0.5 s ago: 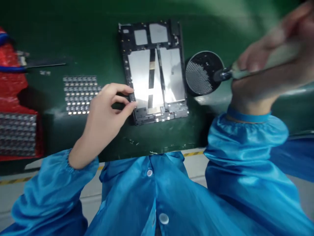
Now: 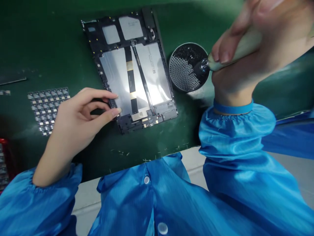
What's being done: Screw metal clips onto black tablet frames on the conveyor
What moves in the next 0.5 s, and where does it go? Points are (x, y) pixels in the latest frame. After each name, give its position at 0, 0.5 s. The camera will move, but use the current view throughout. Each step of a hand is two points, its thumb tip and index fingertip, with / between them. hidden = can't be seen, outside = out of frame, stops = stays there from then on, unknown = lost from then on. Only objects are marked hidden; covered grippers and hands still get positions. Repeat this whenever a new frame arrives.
pale electric screwdriver: (238, 50) (239, 38)
right hand: (272, 1)/(253, 20) outside

